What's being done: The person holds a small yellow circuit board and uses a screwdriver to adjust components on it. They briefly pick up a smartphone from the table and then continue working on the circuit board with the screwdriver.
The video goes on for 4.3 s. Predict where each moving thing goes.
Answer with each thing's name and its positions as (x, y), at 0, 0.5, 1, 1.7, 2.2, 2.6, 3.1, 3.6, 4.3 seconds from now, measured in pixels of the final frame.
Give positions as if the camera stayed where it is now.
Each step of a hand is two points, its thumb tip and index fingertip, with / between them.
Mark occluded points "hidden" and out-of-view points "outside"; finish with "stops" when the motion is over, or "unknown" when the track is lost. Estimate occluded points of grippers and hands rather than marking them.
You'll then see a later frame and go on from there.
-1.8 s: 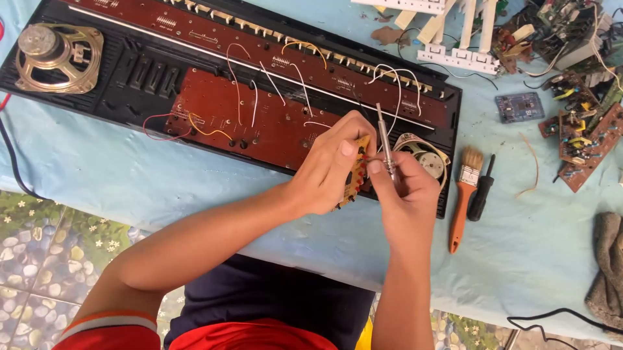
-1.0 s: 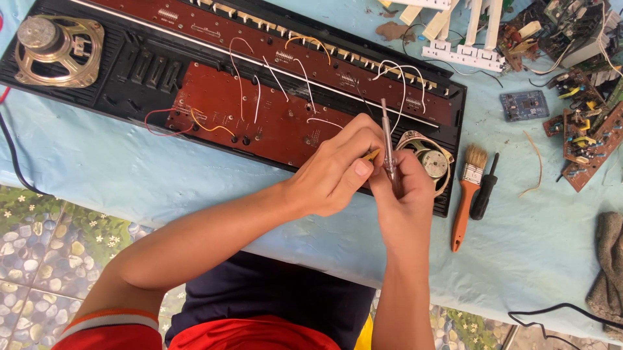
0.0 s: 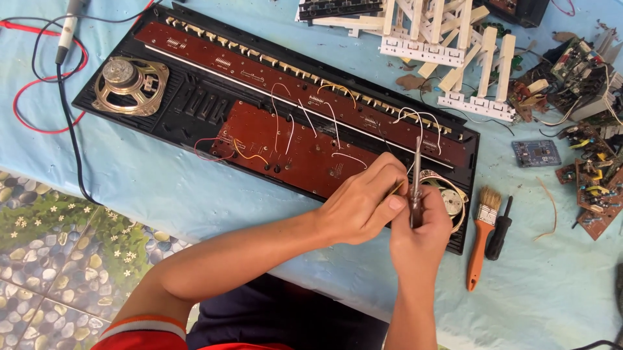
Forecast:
small yellow circuit board: (396, 189) (393, 193) (395, 189) (400, 194) (401, 199) (401, 194) (386, 210) (382, 208) (383, 218)
clear-handled screwdriver: (416, 183) (412, 191) (414, 190) (417, 198) (421, 200) (444, 215) (467, 228) (467, 233) (427, 215)
left hand: (398, 198)/(401, 190) (393, 201)/(398, 197) (398, 195)/(400, 196) (400, 202)/(403, 197) (403, 209)/(403, 203) (394, 203)/(400, 203) (378, 174)/(404, 194) (366, 163)/(400, 191) (376, 184)/(412, 209)
right hand: (398, 195)/(402, 205) (398, 203)/(399, 211) (405, 200)/(399, 209) (403, 206)/(404, 216) (407, 210)/(408, 222) (425, 219)/(422, 226) (438, 231)/(429, 230) (434, 235)/(434, 236) (403, 219)/(404, 219)

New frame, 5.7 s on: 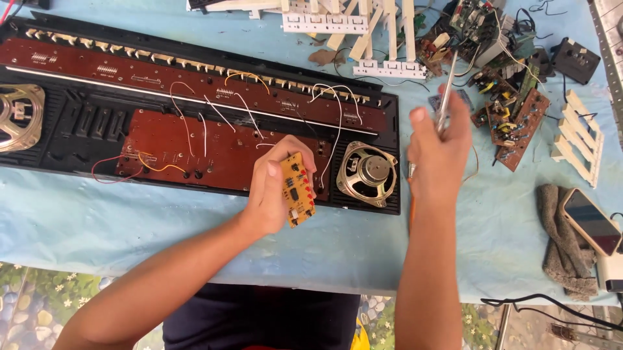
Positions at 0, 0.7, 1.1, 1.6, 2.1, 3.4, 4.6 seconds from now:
small yellow circuit board: (297, 190) (300, 190) (298, 191) (319, 177) (354, 174) (356, 164) (359, 165)
clear-handled screwdriver: (446, 101) (442, 155) (436, 155) stops
left hand: (273, 165)/(312, 171) (277, 149)/(317, 169) (276, 148)/(316, 170) (266, 146)/(327, 148) (331, 167)/(338, 169) (323, 168)/(329, 156) (342, 187)/(333, 142)
right hand: (418, 109)/(438, 89) (442, 158)/(444, 155) (418, 151)/(411, 154) (327, 205)/(335, 209) (374, 182)/(367, 182) (353, 183)/(389, 143) (364, 183)/(405, 144)

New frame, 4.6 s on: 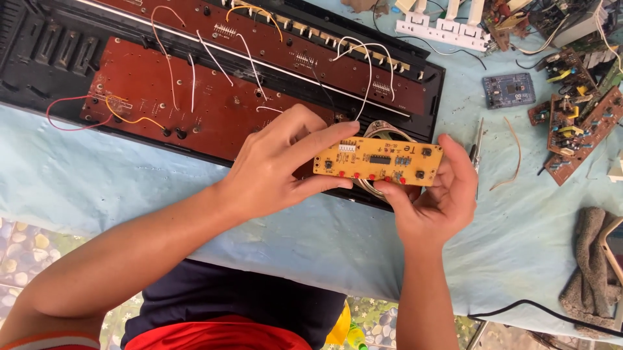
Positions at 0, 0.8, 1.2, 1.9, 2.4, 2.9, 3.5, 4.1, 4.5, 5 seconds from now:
small yellow circuit board: (378, 160) (373, 163) (375, 156) (377, 157) (367, 168) (361, 180) (357, 181) (357, 183) (360, 181) (364, 180)
left hand: (350, 185)/(350, 126) (345, 188)/(358, 132) (346, 186)/(348, 104) (337, 162)/(339, 127) (326, 156)/(327, 154) (314, 161)/(321, 161) (305, 157)/(322, 164) (310, 159)/(327, 166) (312, 158)/(328, 163) (315, 156)/(327, 156)
right hand: (379, 183)/(445, 143) (427, 172)/(430, 142) (421, 169)/(439, 141) (426, 162)/(420, 157) (412, 174)/(408, 161) (402, 193)/(388, 176) (409, 193)/(379, 183) (416, 195)/(386, 186) (420, 203)/(384, 182) (413, 195)/(391, 177)

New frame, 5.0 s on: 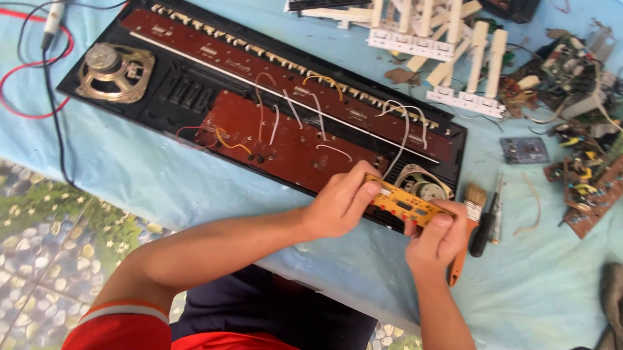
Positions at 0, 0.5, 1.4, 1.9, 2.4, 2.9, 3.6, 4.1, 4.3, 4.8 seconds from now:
small yellow circuit board: (407, 205) (400, 191) (395, 158) (390, 164) (391, 166) (381, 164) (370, 177) (377, 179) stops
left hand: (371, 182)/(378, 184) (360, 173)/(369, 176) (363, 161)/(362, 159) (359, 167)/(356, 163) (361, 168)/(358, 162) (357, 166)/(350, 161) (355, 179)/(341, 168) (360, 182)/(347, 174) stops
right hand: (448, 219)/(428, 207) (494, 248)/(461, 199) outside outside outside outside outside outside outside outside

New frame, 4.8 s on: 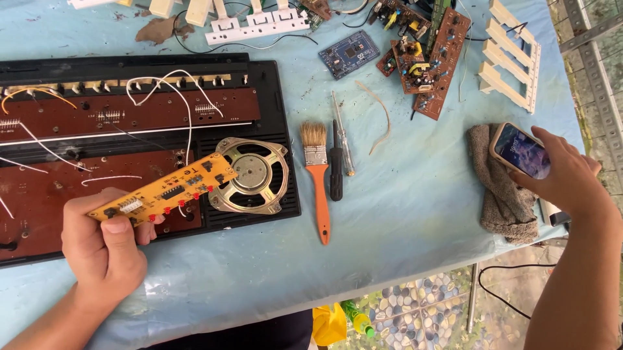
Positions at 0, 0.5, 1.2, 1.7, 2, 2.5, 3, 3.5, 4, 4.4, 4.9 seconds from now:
small yellow circuit board: (165, 192) (172, 191) (174, 185) (106, 175) (116, 182) (115, 184) outside outside outside (62, 181) (126, 168)
clear-handled screwdriver: (343, 135) (343, 135) (343, 135) (343, 135) (343, 135) (343, 135) (343, 135) (343, 135) (323, 62) (147, 89) (178, 87)
smartphone in a beige case: (521, 152) (519, 152) (507, 150) (507, 150) (507, 150) (507, 150) (507, 150) (507, 150) hidden hidden hidden
left hand: (115, 219)/(119, 209) (122, 214)/(127, 204) (120, 214)/(130, 199) (43, 198)/(79, 184) (36, 198)/(83, 186) (40, 189)/(85, 178) outside outside outside outside (35, 240)/outside
right hand: (511, 175)/(533, 130) (512, 174)/(531, 130) (520, 166)/(547, 111) (169, 175)/(164, 130) (169, 173)/(146, 166) (165, 185)/(160, 188) (315, 192)/(317, 200) (358, 156)/(360, 149) (327, 88)/(317, 89) (155, 147)/(141, 135) (152, 141)/(175, 123)

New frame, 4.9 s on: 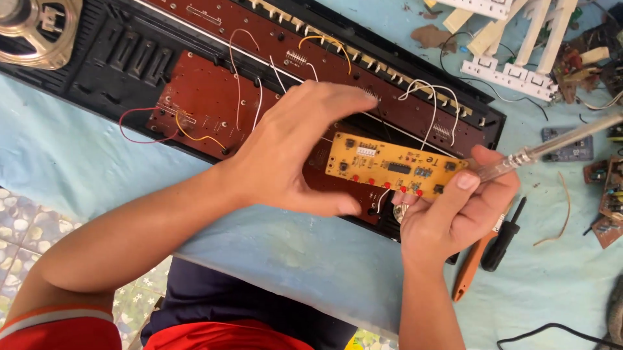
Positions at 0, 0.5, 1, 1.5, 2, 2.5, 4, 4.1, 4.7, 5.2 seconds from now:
small yellow circuit board: (397, 168) (371, 158) (373, 178) (372, 188) (363, 171) (340, 177) (336, 203) (337, 204) (339, 202) (346, 194)
clear-handled screwdriver: (540, 151) (499, 122) (504, 216) (494, 220) (492, 228) (399, 261) (381, 269) (384, 272) (387, 274) (413, 271)
left hand: (358, 210)/(368, 104) (357, 168)/(373, 131) (365, 193)/(379, 144) (366, 208)/(357, 169) (371, 205)/(369, 178) (360, 203)/(374, 170) (350, 218)/(377, 190) (351, 218)/(380, 191) (356, 220)/(382, 181) (370, 222)/(366, 205)
right hand: (471, 176)/(470, 159) (442, 160)/(470, 160) (555, 229)/(493, 218) (551, 229)/(499, 209) (539, 250)/(470, 214) (397, 247)/(407, 233) (365, 242)/(366, 224) (366, 240)/(367, 222) (369, 241)/(369, 225) (394, 245)/(388, 219)

